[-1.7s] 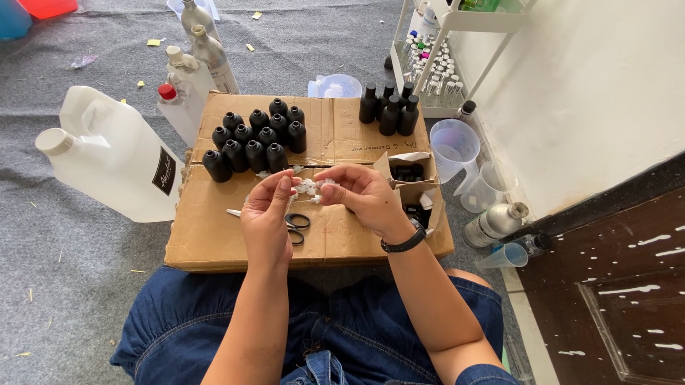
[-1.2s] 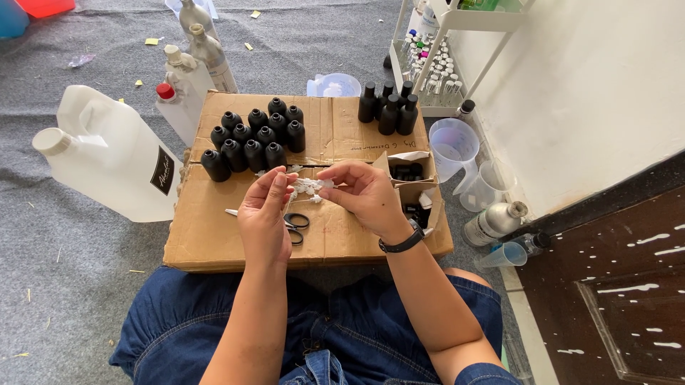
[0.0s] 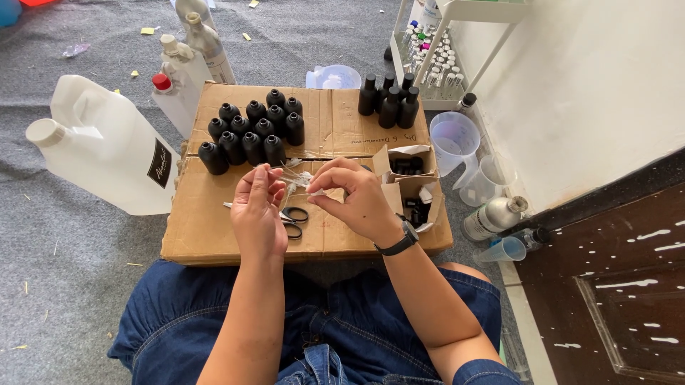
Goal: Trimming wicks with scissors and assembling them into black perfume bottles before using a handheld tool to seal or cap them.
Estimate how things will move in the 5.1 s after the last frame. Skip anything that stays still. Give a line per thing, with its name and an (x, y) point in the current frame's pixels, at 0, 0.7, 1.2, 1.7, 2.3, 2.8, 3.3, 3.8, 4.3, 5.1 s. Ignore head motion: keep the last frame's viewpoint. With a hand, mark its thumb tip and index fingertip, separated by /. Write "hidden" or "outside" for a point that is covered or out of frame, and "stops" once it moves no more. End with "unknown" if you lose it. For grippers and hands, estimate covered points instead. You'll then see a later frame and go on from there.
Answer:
white spray pump with thin tube: (310, 191) (255, 191) (240, 200) (242, 207) (242, 207) (251, 187) (257, 184) (259, 186) stops
black-handled scissors: (286, 218) (277, 221) (271, 215) (270, 209) (265, 196) (284, 196) stops
left hand: (256, 171)/(263, 167) (221, 178)/(222, 175) (203, 184)/(205, 178) (212, 188)/(215, 180) (236, 186)/(235, 176) (248, 182)/(248, 173) (255, 178)/(257, 168) (258, 181)/(261, 171) stops
right hand: (309, 200)/(310, 189) (291, 224)/(289, 210) (282, 219)/(284, 209) (277, 213)/(278, 204) (264, 224)/(265, 217) (269, 246)/(270, 204) (264, 230)/(278, 219) (264, 228)/(280, 221) (267, 226)/(285, 225) (268, 226)/(291, 228)

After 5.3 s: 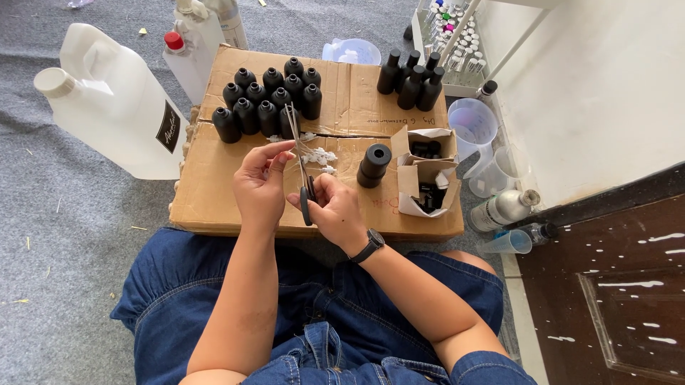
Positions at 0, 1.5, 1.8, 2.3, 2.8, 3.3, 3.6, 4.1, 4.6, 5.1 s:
white spray pump with thin tube: (287, 156) (272, 152) (288, 168) (300, 174) (282, 170) (246, 185) (245, 184) (248, 184) stops
black-handled scissors: (301, 170) (296, 195) stops
left hand: (287, 151)/(292, 141) (269, 152)/(271, 141) (287, 156)/(287, 148) (302, 160)/(298, 156) (267, 151)/(262, 151) (236, 165)/(231, 167) (239, 166)/(235, 168) (242, 165)/(239, 168) stops
right hand: (290, 197)/(310, 201) (311, 189)/(312, 192) (302, 189)/(300, 174) (305, 179)/(302, 172) (306, 177)/(308, 162) (303, 142)/(321, 113) (313, 116)/(328, 83) (325, 121)/(312, 99) (313, 86)/(309, 61) (295, 72)/(299, 60)

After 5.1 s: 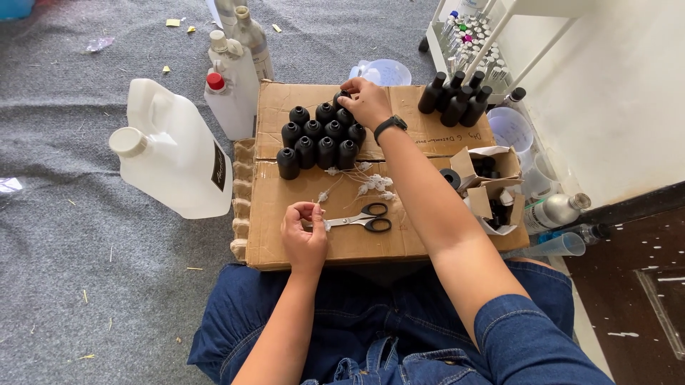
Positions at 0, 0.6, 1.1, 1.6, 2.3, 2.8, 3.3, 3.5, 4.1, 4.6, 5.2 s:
white spray pump with thin tube: (325, 225) (326, 223) (326, 223) (327, 222) (327, 222) (323, 221) (380, 236) (383, 197) (422, 192) (484, 162) (459, 179)
black perfume bottle: (341, 101) (373, 107) (374, 120) (375, 120) (377, 119) (375, 131) (362, 197) (357, 185) (371, 172) (409, 193) (417, 205)
black perfume bottle: (358, 108) (358, 108) (357, 108) (337, 102) stops
left hand: (318, 206)/(316, 209) (319, 209)/(315, 208) (320, 208)/(316, 207) (321, 208)/(316, 206) (322, 204)/(318, 208) (315, 206)/(313, 209) (376, 223)/(370, 222) (373, 208)/(369, 209) (390, 190)/(385, 187) (417, 211)/(422, 200) (413, 216)/(421, 198)
right hand: (339, 101)/(342, 90) (384, 89)/(381, 90) (362, 94)/(355, 99) (345, 92)/(335, 93) (377, 122)/(373, 108) (379, 133)/(378, 109) (367, 200)/(369, 173) (387, 192)/(385, 173) (427, 193)/(422, 182) (490, 165)/(496, 153) (460, 186)/(467, 168)

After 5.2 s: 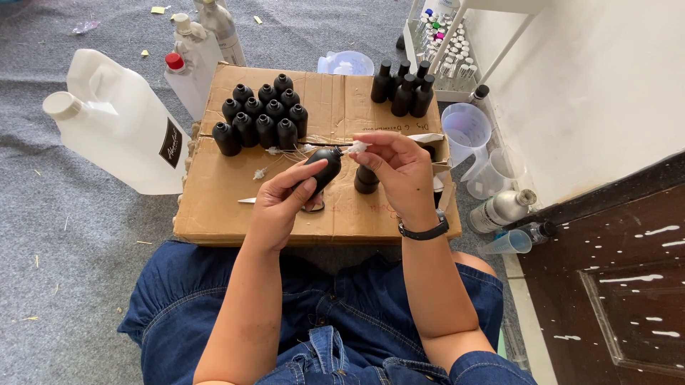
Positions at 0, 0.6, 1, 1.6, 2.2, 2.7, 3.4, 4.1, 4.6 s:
white spray pump with thin tube: (356, 148) (348, 160) (344, 165) (342, 175) (339, 179) (337, 179) (336, 174) (317, 165) (321, 167)
black perfume bottle: (320, 172) (316, 181) (317, 185) (316, 191) (314, 195) (313, 194) (314, 192) (303, 185) (299, 183)
left hand: (313, 182)/(322, 164) (303, 177)/(312, 151) (301, 178)/(314, 158) (299, 180)/(314, 166) (297, 181)/(312, 173) (296, 178)/(311, 172) (300, 179)/(314, 169) (287, 172)/(301, 162) (299, 176)/(302, 161)
right hand: (357, 155)/(364, 137) (348, 165)/(351, 148) (343, 171)/(344, 155) (342, 179)/(341, 165) (341, 182)/(339, 169) (340, 182)/(337, 169) (336, 176)/(335, 167) (318, 162)/(319, 162) (330, 164)/(320, 161)

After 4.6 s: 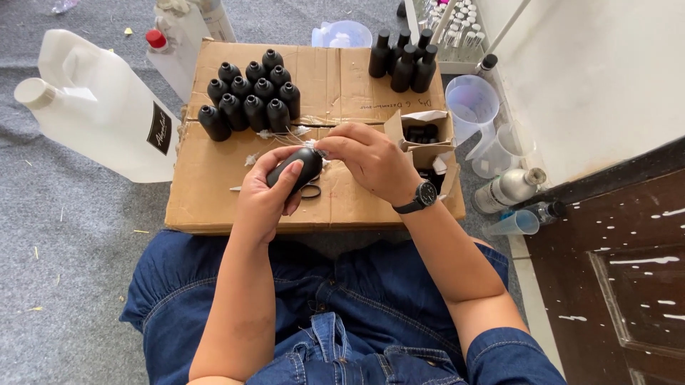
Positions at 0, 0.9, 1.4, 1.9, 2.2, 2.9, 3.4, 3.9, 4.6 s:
white spray pump with thin tube: (320, 153) (309, 162) (296, 157) (298, 162) (299, 161) (304, 155) (305, 156) (300, 152) (318, 140)
black perfume bottle: (296, 170) (286, 182) (280, 174) (278, 177) (278, 177) (298, 187) (298, 191) (295, 185) (309, 175)
left hand: (297, 162)/(300, 146) (288, 172)/(290, 160) (296, 177)/(281, 150) (300, 185)/(277, 155) (300, 183)/(277, 156) (266, 167)/(317, 173) (283, 180)/(312, 185) (293, 174)/(307, 183) (286, 167)/(321, 166)
right hand: (329, 150)/(319, 146) (314, 158)/(307, 154) (303, 159)/(294, 151) (298, 168)/(299, 153) (298, 169)/(301, 152) (309, 160)/(291, 144) (312, 153)/(296, 144) (308, 150)/(298, 138) (328, 130)/(317, 123)

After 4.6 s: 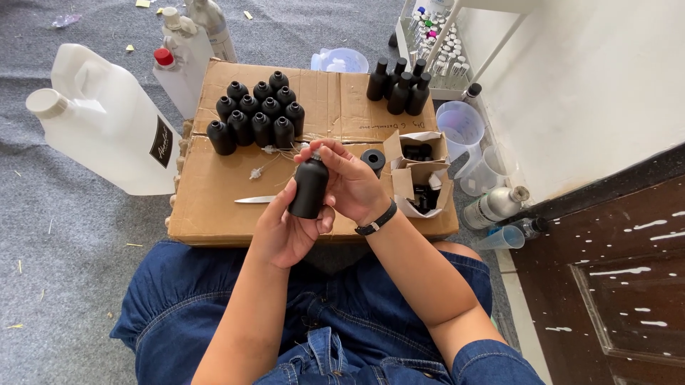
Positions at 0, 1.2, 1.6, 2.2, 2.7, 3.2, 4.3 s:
white spray pump with thin tube: (317, 155) (321, 157) (316, 159) (279, 160) (272, 160) (273, 161) (297, 148)
black perfume bottle: (308, 188) (308, 186) (303, 185) (270, 184) (264, 184) (266, 185) (271, 172)
left hand: (286, 180)/(320, 180) (300, 181)/(302, 176) (305, 187)/(300, 173) (276, 186)/(266, 170) (269, 184)/(261, 173) (270, 184)/(263, 175) (273, 172)/(276, 154)
right hand: (326, 146)/(316, 139) (329, 149)/(318, 139) (360, 158)/(359, 137) (409, 191)/(407, 187) (410, 183)/(408, 185) (422, 171)/(421, 166) (332, 141)/(334, 138)

